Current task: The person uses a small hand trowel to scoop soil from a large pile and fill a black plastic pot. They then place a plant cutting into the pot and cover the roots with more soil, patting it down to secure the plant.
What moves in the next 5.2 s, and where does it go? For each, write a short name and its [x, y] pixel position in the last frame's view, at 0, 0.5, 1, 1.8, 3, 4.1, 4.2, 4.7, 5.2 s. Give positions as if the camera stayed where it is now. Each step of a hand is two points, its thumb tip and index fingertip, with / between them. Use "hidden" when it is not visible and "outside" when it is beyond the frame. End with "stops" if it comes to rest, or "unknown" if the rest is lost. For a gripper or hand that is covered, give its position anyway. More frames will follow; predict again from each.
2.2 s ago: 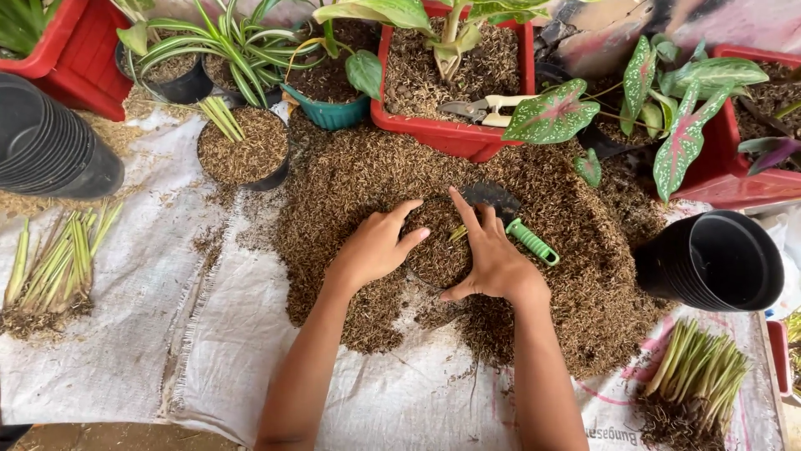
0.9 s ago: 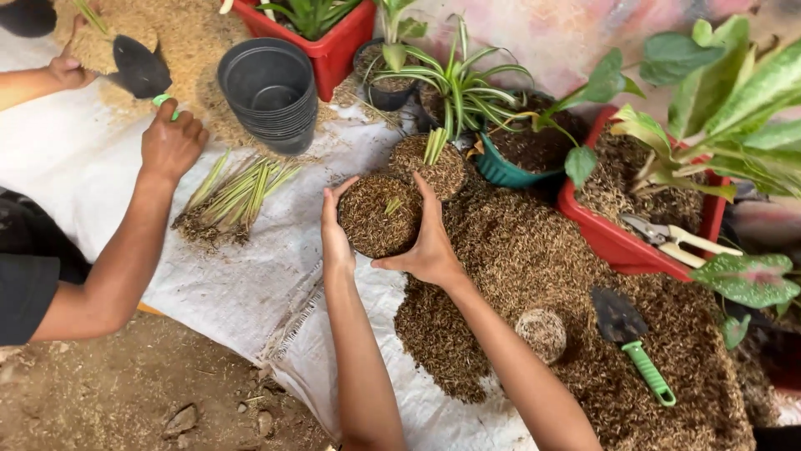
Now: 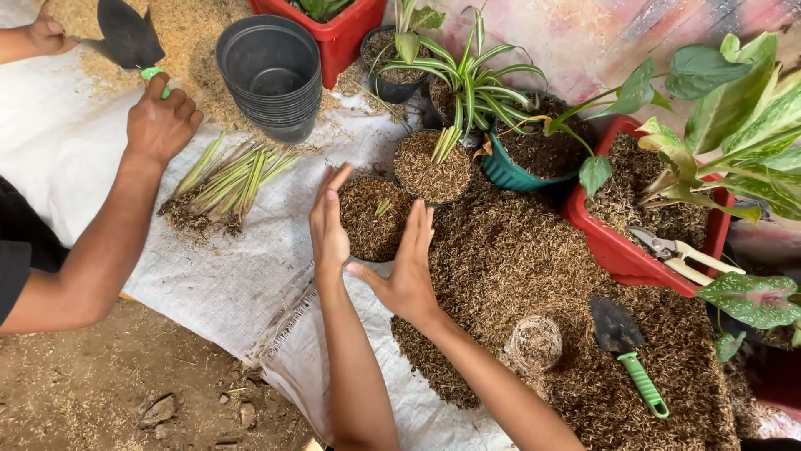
green-handled hand trowel: [627, 355] [627, 355] [627, 355] [627, 355] [627, 355] [607, 354] [612, 353] [576, 368] [536, 435]
left hand: [329, 189]/[354, 166] [359, 193]/[374, 173] [361, 191]/[372, 172] [382, 190]/[393, 201] [677, 331]/[662, 289] [528, 218]/[514, 255] [522, 215]/[503, 256] [526, 224]/[496, 266] [545, 276]/[519, 292]
right hand: [348, 262]/[416, 198] [362, 242]/[395, 191] [368, 239]/[392, 186] [592, 321]/[591, 295] [791, 401]/[760, 323] [604, 372]/[619, 368] [613, 378]/[624, 373] [586, 393]/[577, 385] outside

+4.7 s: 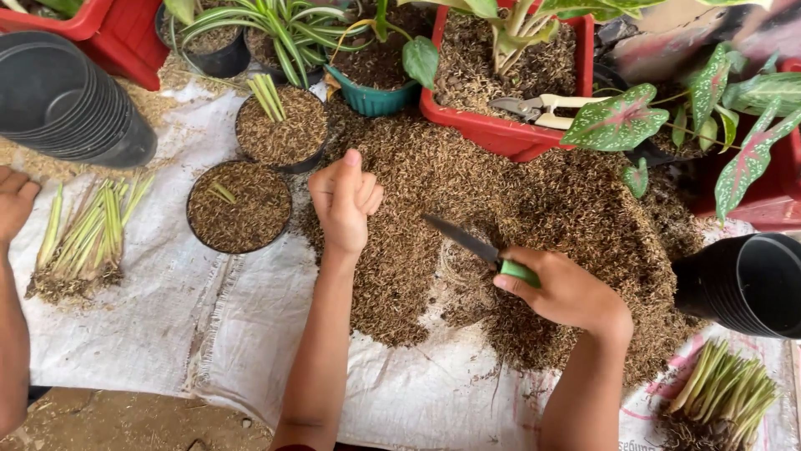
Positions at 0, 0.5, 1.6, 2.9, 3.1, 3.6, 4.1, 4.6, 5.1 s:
green-handled hand trowel: [493, 258] [476, 335] [450, 299] [436, 313] [436, 289] [471, 264] [501, 244] [571, 235] [468, 304]
left hand: [349, 149]/[346, 204] [414, 188]/[397, 215] [398, 181]/[365, 214] [407, 187]/[376, 215] [405, 188]/[371, 216] [406, 185]/[373, 214] [422, 192]/[389, 216] [442, 204]/[406, 223] [443, 205]/[409, 226]
right hand: [504, 278]/[500, 273] [503, 356]/[502, 357] [448, 308]/[456, 296] [451, 335]/[449, 321] [446, 308]/[443, 292] [473, 267]/[483, 267] [508, 264]/[514, 262] [571, 260]/[570, 258] [481, 320]/[483, 316]

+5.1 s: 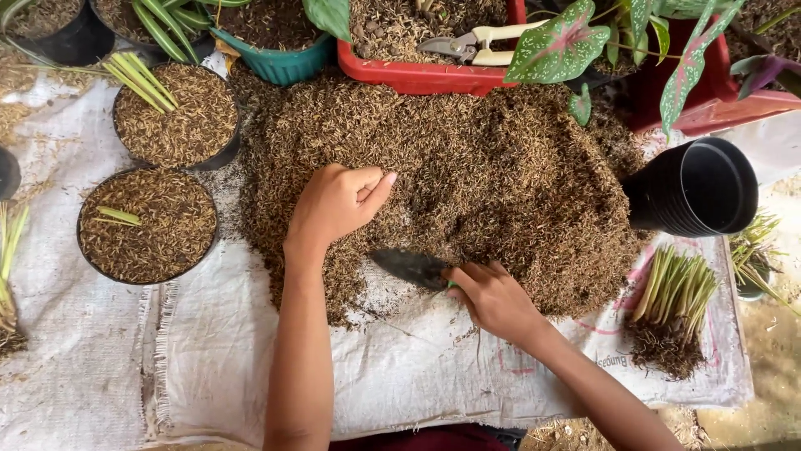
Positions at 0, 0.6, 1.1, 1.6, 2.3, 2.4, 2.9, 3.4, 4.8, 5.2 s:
green-handled hand trowel: [436, 276] [470, 196] [499, 191] [449, 241] [531, 217] [501, 255] [451, 226] [533, 177] [451, 159] [472, 145]
left hand: [392, 177]/[360, 208] [393, 174]/[360, 204] [388, 171]/[357, 203] [393, 175]/[358, 206] [397, 178]/[362, 207] [399, 179]/[364, 209] [409, 187]/[376, 211] stops
right hand: [449, 287]/[450, 282] [490, 196]/[492, 194] [522, 207]/[513, 204] [461, 261]/[462, 258] [545, 244]/[545, 243] [517, 276]/[517, 276] [478, 243]/[468, 229] [547, 198]/[548, 194] [445, 138]/[454, 124] [466, 130]/[482, 117]

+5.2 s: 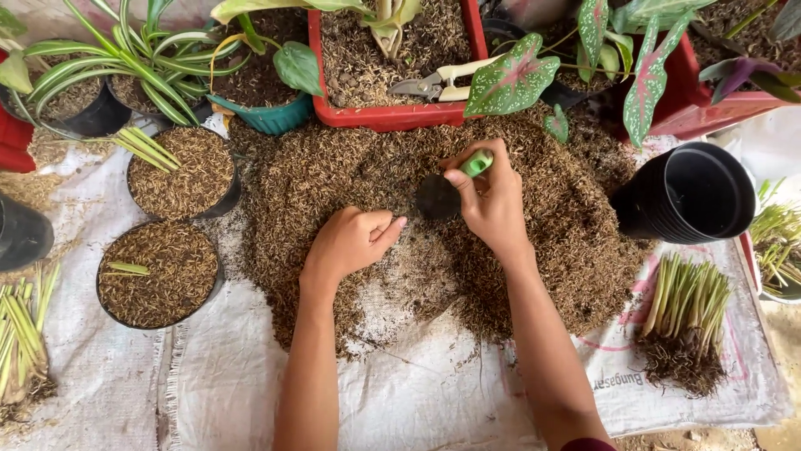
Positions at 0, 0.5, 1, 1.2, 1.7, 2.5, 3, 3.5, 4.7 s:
green-handled hand trowel: [453, 183] [474, 191] [465, 192] [446, 212] [430, 208] [432, 216] [453, 220] [459, 207] [431, 212]
left hand: [402, 224]/[370, 250] [404, 228]/[373, 251] [400, 226]/[371, 249] [398, 224]/[369, 248] [399, 218]/[371, 243] [384, 230]/[367, 246] [388, 227]/[376, 245] [394, 228]/[380, 247] [370, 236]/[356, 244]
right hand: [446, 170]/[460, 157] [467, 165]/[490, 150] [461, 172]/[481, 157] [443, 189]/[458, 172] [434, 193]/[445, 173] [421, 218]/[426, 206] [446, 223]/[454, 213] [446, 213]/[453, 194] [422, 209]/[431, 193]

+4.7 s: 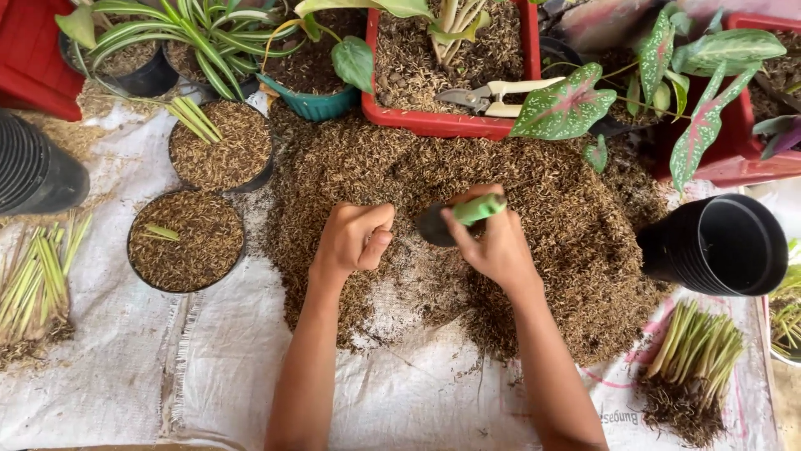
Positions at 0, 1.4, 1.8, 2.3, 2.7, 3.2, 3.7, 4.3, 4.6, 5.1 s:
green-handled hand trowel: [457, 217] [491, 235] [499, 228] [474, 233] [468, 231] [460, 227] [464, 228] [490, 225] [487, 225] [507, 207]
left hand: [392, 232]/[377, 238] [416, 224]/[393, 242] [417, 223]/[393, 242] [418, 223]/[393, 241] [418, 223]/[393, 241] [421, 223]/[395, 240] [424, 221]/[398, 240] [424, 220]/[397, 241] [426, 220]/[400, 241] [436, 218]/[427, 232]
right hand: [447, 213]/[459, 199] [486, 222]/[513, 207] [495, 220]/[521, 205] [471, 216]/[496, 207] [466, 217]/[492, 205] [456, 213]/[481, 201] [459, 216]/[486, 201] [484, 213]/[511, 193] [477, 215]/[503, 197] [500, 196]/[539, 167]

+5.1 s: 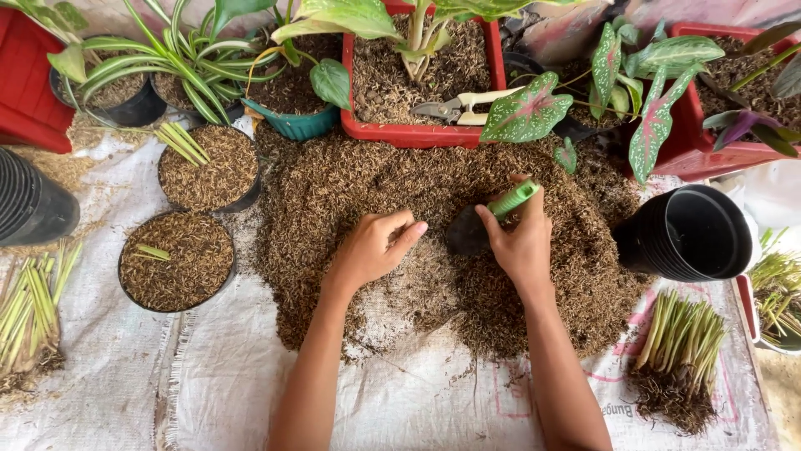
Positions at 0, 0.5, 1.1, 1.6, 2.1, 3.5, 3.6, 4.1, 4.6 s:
green-handled hand trowel: [489, 214] [498, 195] stops
empty black plastic pot: [705, 233] [705, 233] [705, 233] [705, 233] [701, 235] [437, 203] [421, 208] [409, 229] [413, 236]
left hand: [423, 227]/[415, 241] [448, 199]/[495, 190] [519, 251]/[528, 205] [359, 190]/[380, 210] [424, 220]/[411, 262] [365, 218]/[382, 194] [359, 245]/[365, 205] [395, 253]/[360, 217] [394, 258]/[367, 221]
right hand: [482, 205]/[516, 176] [438, 252]/[442, 187] [581, 217]/[518, 171] [412, 299]/[398, 253] [629, 237]/[647, 216] [481, 239]/[466, 251] [468, 244]/[455, 256] [461, 223]/[485, 191] [487, 191]/[522, 150]

